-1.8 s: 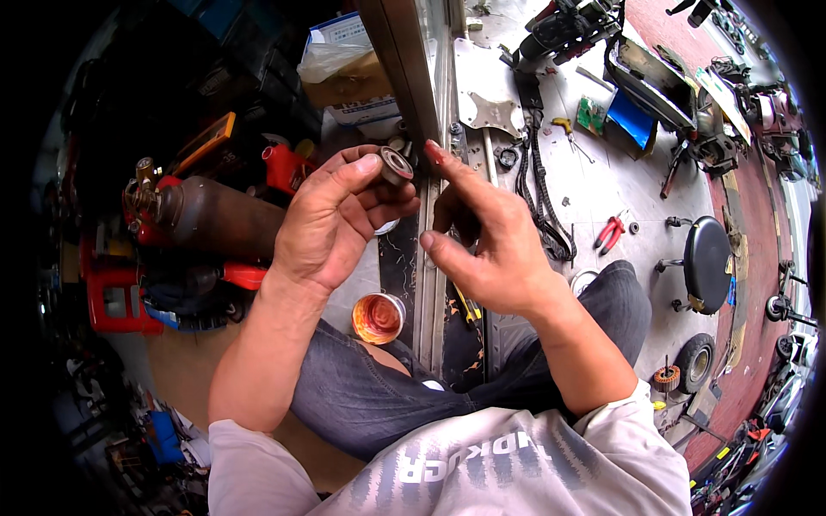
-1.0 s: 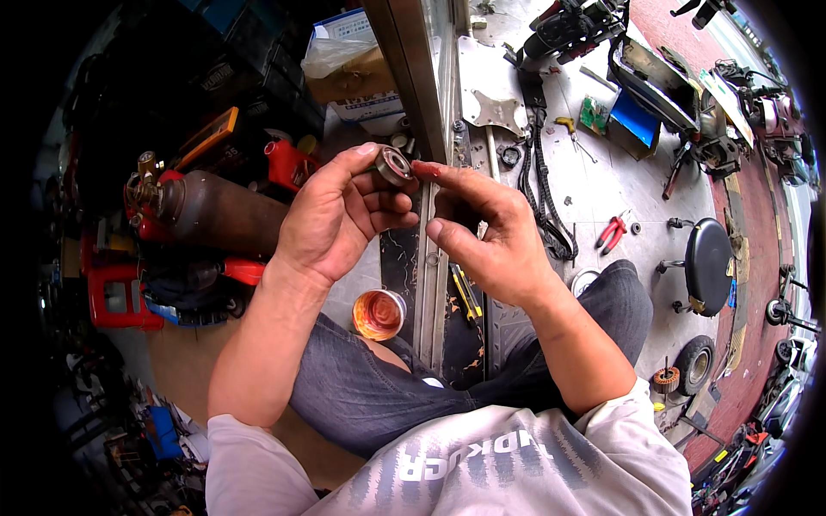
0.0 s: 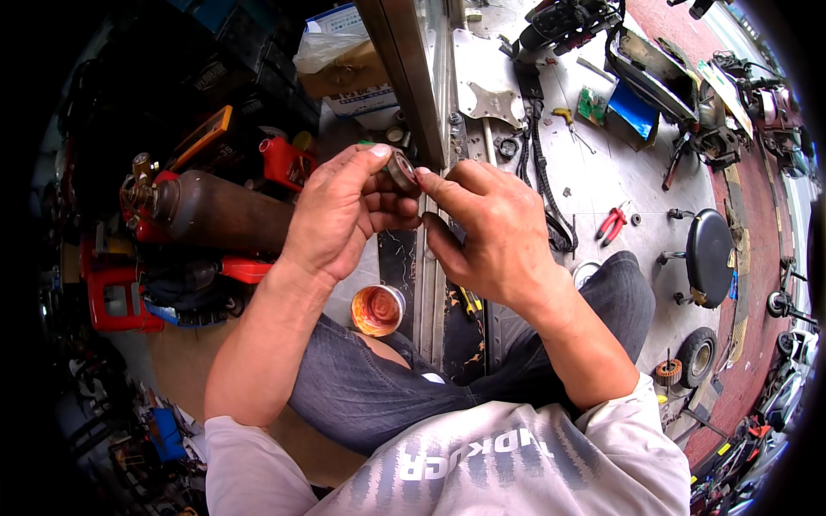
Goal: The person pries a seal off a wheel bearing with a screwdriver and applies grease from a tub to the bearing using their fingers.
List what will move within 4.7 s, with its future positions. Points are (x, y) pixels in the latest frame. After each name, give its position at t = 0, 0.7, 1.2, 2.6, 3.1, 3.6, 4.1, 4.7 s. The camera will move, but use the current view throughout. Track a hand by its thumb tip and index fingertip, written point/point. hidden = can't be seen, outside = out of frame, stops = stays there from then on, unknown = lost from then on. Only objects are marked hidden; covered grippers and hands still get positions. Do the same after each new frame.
small metal wheel bearing: (403, 172) (409, 183) (416, 180) (409, 150) (406, 169) (425, 175) (439, 185) (455, 196)
left hand: (376, 145)/(400, 160) (395, 156)/(412, 166) (392, 153)/(419, 157) (413, 174)/(403, 127) (382, 149)/(413, 143) (417, 140)/(427, 168) (444, 180)/(426, 189) (462, 205)/(436, 198)
right hand: (447, 225)/(425, 171) (440, 241)/(431, 199) (475, 211)/(460, 184) (468, 219)/(428, 165) (516, 189)/(466, 142) (488, 203)/(469, 181) (469, 218)/(470, 212) (473, 214)/(480, 220)

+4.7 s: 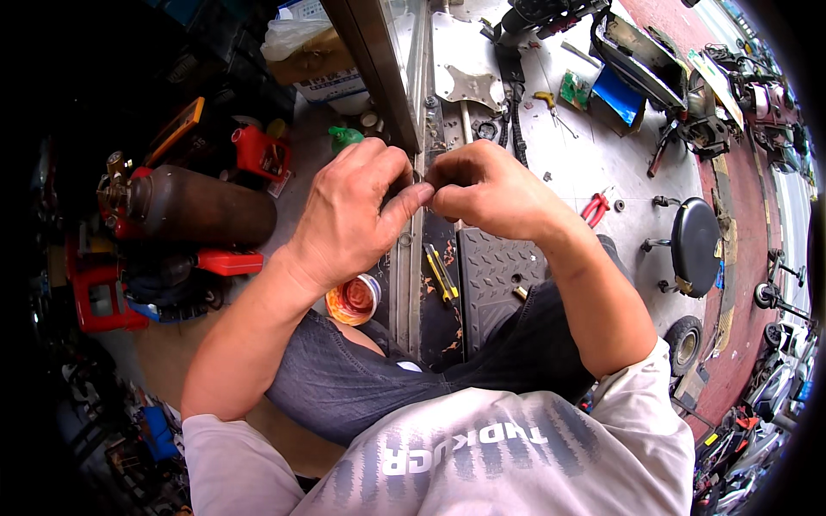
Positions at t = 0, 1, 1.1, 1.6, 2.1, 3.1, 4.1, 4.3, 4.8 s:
small metal wheel bearing: (418, 182) (379, 171) (377, 171) (375, 169) (381, 180) hidden (264, 195) (264, 197) (273, 191)
left hand: (424, 191)/(398, 184) (369, 128)/(393, 163) (369, 129)/(393, 166) (368, 125)/(389, 166) (378, 133)/(389, 186) (262, 122)/(292, 139) (221, 171)/(253, 184) (221, 165)/(253, 183) (235, 156)/(268, 181)
right hand: (438, 200)/(447, 206) (449, 196)/(392, 141) (444, 198)/(387, 140) (437, 206)/(387, 146) (447, 198)/(404, 156) (398, 228)/(391, 210) (368, 327)/(356, 312) stops

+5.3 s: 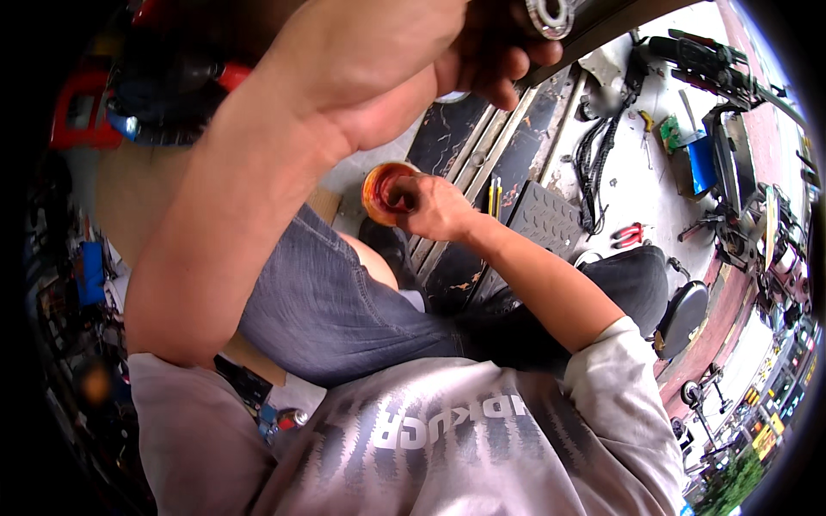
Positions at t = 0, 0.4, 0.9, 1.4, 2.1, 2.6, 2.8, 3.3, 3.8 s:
small metal wheel bearing: (547, 14) (581, 26) (639, 89) (639, 84) (640, 80) (627, 78) (618, 67) (578, 30) outside
left hand: outside outside/(588, 5) (631, 38)/(648, 71) (624, 31)/(649, 86) (624, 30)/(647, 83) (623, 30)/(636, 85) outside/(640, 44) outside outside
right hand: (402, 217)/(398, 198) (661, 131)/(642, 76) (674, 173)/(668, 91) (658, 168)/(666, 96) (636, 152)/(656, 101) (665, 151)/(670, 88) (651, 137)/(637, 98) (387, 234)/(393, 211) (390, 240)/(382, 210)

